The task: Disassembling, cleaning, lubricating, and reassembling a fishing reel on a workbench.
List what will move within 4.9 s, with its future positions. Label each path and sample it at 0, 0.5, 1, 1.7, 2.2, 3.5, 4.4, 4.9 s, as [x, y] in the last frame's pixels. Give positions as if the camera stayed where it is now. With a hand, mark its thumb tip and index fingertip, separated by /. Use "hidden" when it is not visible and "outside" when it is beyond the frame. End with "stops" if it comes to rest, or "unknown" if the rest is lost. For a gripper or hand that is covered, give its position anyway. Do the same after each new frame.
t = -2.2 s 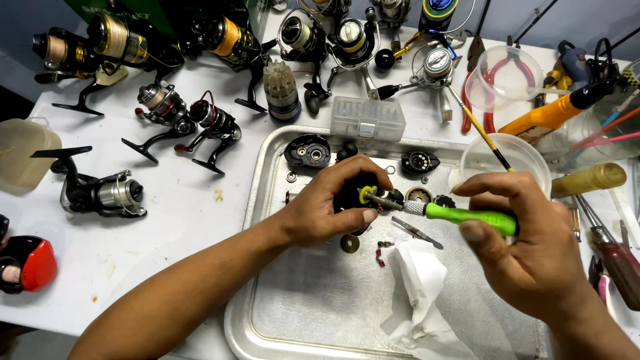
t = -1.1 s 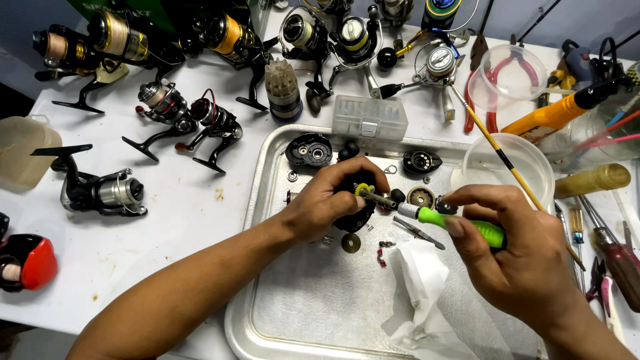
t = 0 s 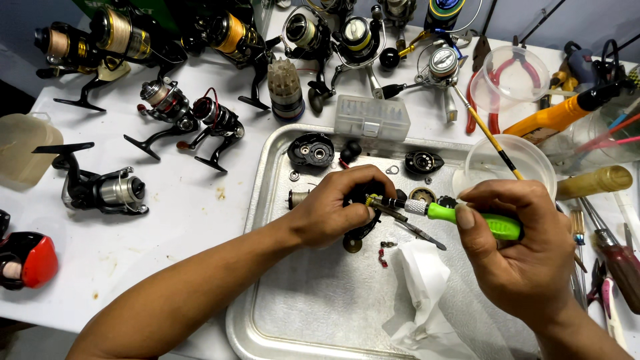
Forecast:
green-handled screwdriver: [450, 214] [444, 216] [442, 222] [425, 220] [440, 217] [447, 211] [449, 210] [456, 211]
black baitcasting reel body: [361, 204] [360, 202] [357, 200] [358, 204] [356, 198] [356, 194] [357, 195] [366, 233]
metal drive shaft with yellow gear: [375, 203] [374, 201] [373, 201] [374, 205] [371, 196] [371, 192] [372, 195] [385, 219]
left hand: [367, 215]/[392, 197] [366, 213]/[391, 196] [363, 212]/[387, 194] [368, 216]/[383, 198] [364, 210]/[382, 192] [365, 206]/[382, 189] [364, 207]/[385, 192] [376, 226]/[401, 223]
right hand: [462, 211]/[477, 197] [460, 216]/[466, 198] [454, 234]/[462, 204] [439, 234]/[423, 202] [458, 226]/[462, 192] [450, 224]/[473, 186] [460, 218]/[473, 181] [465, 225]/[471, 208]

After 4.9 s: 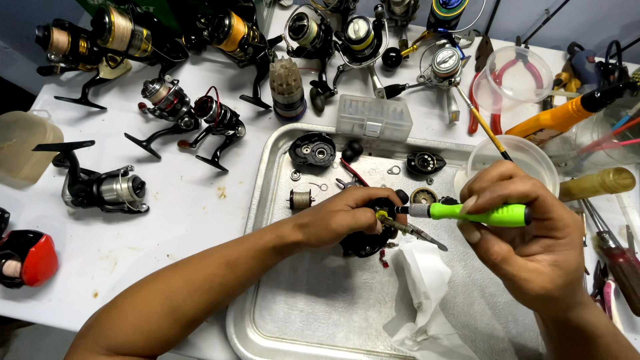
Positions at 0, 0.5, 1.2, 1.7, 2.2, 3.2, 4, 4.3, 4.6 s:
green-handled screwdriver: [458, 212] [461, 212] [464, 215] [458, 215] [456, 219] [457, 221] [467, 223] [449, 232] [454, 233]
metal drive shaft with yellow gear: [386, 219] [388, 221] [381, 206] [382, 207] [382, 208] [382, 210] [386, 214] [389, 215] [392, 213]
left hand: [377, 226]/[402, 223] [380, 229]/[398, 230] [370, 213]/[398, 208] [372, 214]/[398, 211] [372, 214]/[397, 209] [373, 215]/[397, 214] [377, 221]/[403, 217] [379, 222]/[399, 222] [388, 217]/[402, 223]
right hand: [467, 226]/[473, 209] [479, 220]/[470, 194] [484, 204]/[490, 200] [478, 205]/[483, 201] [473, 212]/[474, 204] [474, 217]/[474, 194] [413, 241]/[423, 195] [406, 229]/[412, 216] [409, 227]/[419, 218]

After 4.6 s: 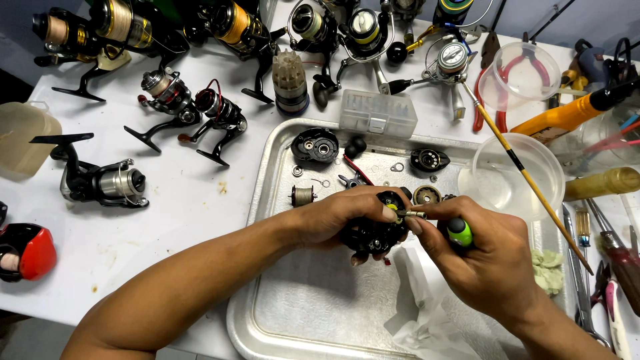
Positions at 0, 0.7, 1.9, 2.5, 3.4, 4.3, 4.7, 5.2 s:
green-handled screwdriver: [460, 233] [487, 225] [470, 221] [456, 229] [474, 224] [473, 204] [469, 200] [486, 248]
black baitcasting reel body: [373, 228] [375, 226] [365, 233] [363, 235] [364, 237] [364, 237] [364, 238] [359, 227]
metal drive shaft with yellow gear: [397, 212] [412, 209] [429, 211] [437, 210] [437, 221] [420, 222] [421, 224] [418, 214]
left hand: [394, 216]/[407, 222] [399, 182]/[418, 229] [372, 212]/[432, 206] [371, 216]/[438, 201] [382, 216]/[430, 199] [388, 219]/[420, 222] [390, 223]/[430, 219] [382, 203]/[429, 205]
right hand: [414, 226]/[424, 218] [438, 211]/[447, 208] [440, 189]/[446, 209] [436, 186]/[416, 215] [442, 189]/[443, 209] [435, 201]/[436, 203] [434, 194]/[423, 194] [445, 237]/[441, 219]

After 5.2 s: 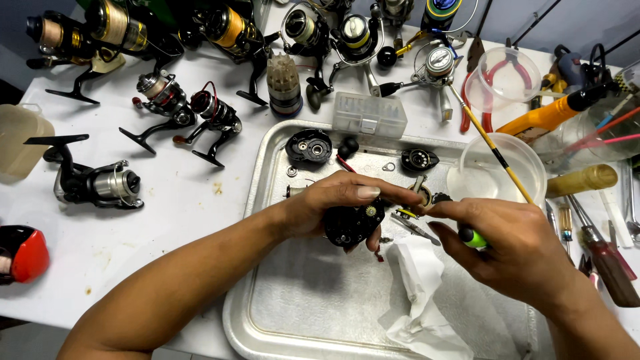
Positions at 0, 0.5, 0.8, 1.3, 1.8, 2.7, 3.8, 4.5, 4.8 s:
green-handled screwdriver: [473, 239] [462, 244] [460, 247] [476, 237] [291, 279] [408, 216] [443, 191] [422, 202] [388, 216]
black baitcasting reel body: [353, 221] [354, 225] [353, 225] [351, 206] [331, 162] [302, 201] [335, 204] [335, 193] [324, 172]
metal drive shaft with yellow gear: [409, 208] [411, 216] [410, 217] [403, 189] [376, 135] [358, 174] [393, 180] [372, 187] [351, 160]
left hand: [374, 197]/[419, 200] [375, 200]/[419, 206] [375, 203]/[421, 207] [364, 177]/[414, 176] [329, 123]/[386, 117] [306, 164]/[370, 155] [361, 208]/[383, 173] [367, 197]/[370, 181] [350, 176]/[351, 164]
right hand: [434, 230]/[430, 213] [429, 232]/[427, 221] [431, 231]/[427, 224] [434, 226]/[433, 218] [296, 284]/[296, 274] [369, 208]/[383, 199] [397, 186]/[403, 175] [382, 194]/[380, 183] [365, 220]/[361, 202]

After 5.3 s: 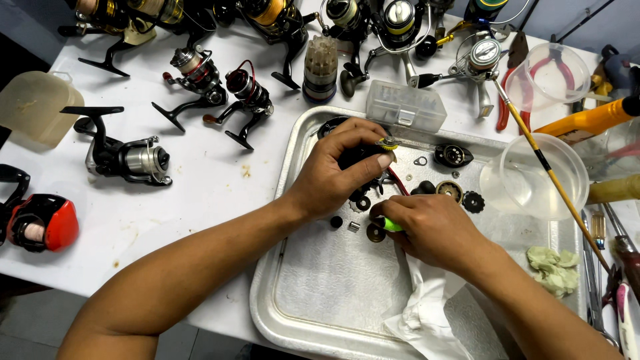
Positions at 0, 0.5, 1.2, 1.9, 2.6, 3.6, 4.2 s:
green-handled screwdriver: [390, 224] [359, 246] [305, 263] [483, 234] [477, 238] [473, 250] [485, 248]
black baitcasting reel body: [361, 159] [352, 141] [345, 134] [400, 197] [394, 199] stops
metal drive shaft with yellow gear: [387, 144] [377, 122] [367, 114] [436, 209] [428, 212] [429, 219] [435, 218]
left hand: [388, 159]/[389, 150] [375, 134]/[377, 125] [367, 132]/[367, 122] [427, 215]/[430, 201] [419, 213]/[416, 201] [424, 214]/[421, 209] [425, 215]/[421, 206]
right hand: [391, 231]/[383, 217] [352, 248]/[343, 237] [299, 267]/[303, 256] [424, 241]/[445, 196] [431, 229]/[436, 208] [432, 231]/[443, 217] [441, 230]/[449, 217]

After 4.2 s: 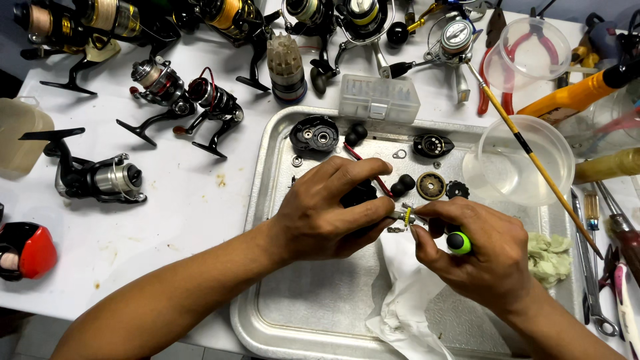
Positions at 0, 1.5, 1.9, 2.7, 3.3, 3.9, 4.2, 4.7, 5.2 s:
green-handled screwdriver: [459, 243] [459, 258] [460, 254] [463, 249] [459, 248] [452, 247] [453, 244] [472, 225] [476, 209]
black baitcasting reel body: [358, 196] [361, 200] [360, 199] [358, 198] [358, 197] [360, 200] [361, 199] [348, 193] [340, 193]
metal drive shaft with yellow gear: [405, 216] [406, 226] [405, 224] [404, 223] [405, 223] [406, 227] [406, 226] [422, 208] [427, 191]
left hand: [391, 215]/[387, 205] [392, 223]/[392, 215] [383, 219]/[392, 214] [384, 218]/[390, 213] [390, 223]/[393, 214] [391, 225]/[391, 216] [393, 226]/[392, 215] [365, 196]/[383, 156] [337, 152]/[377, 165]
right hand: [414, 227]/[421, 213] [417, 235]/[421, 222] [413, 231]/[418, 221] [413, 233]/[419, 217] [405, 240]/[414, 203] [406, 243]/[415, 208] [405, 244]/[416, 209] [418, 225]/[432, 197] [423, 207]/[438, 182]

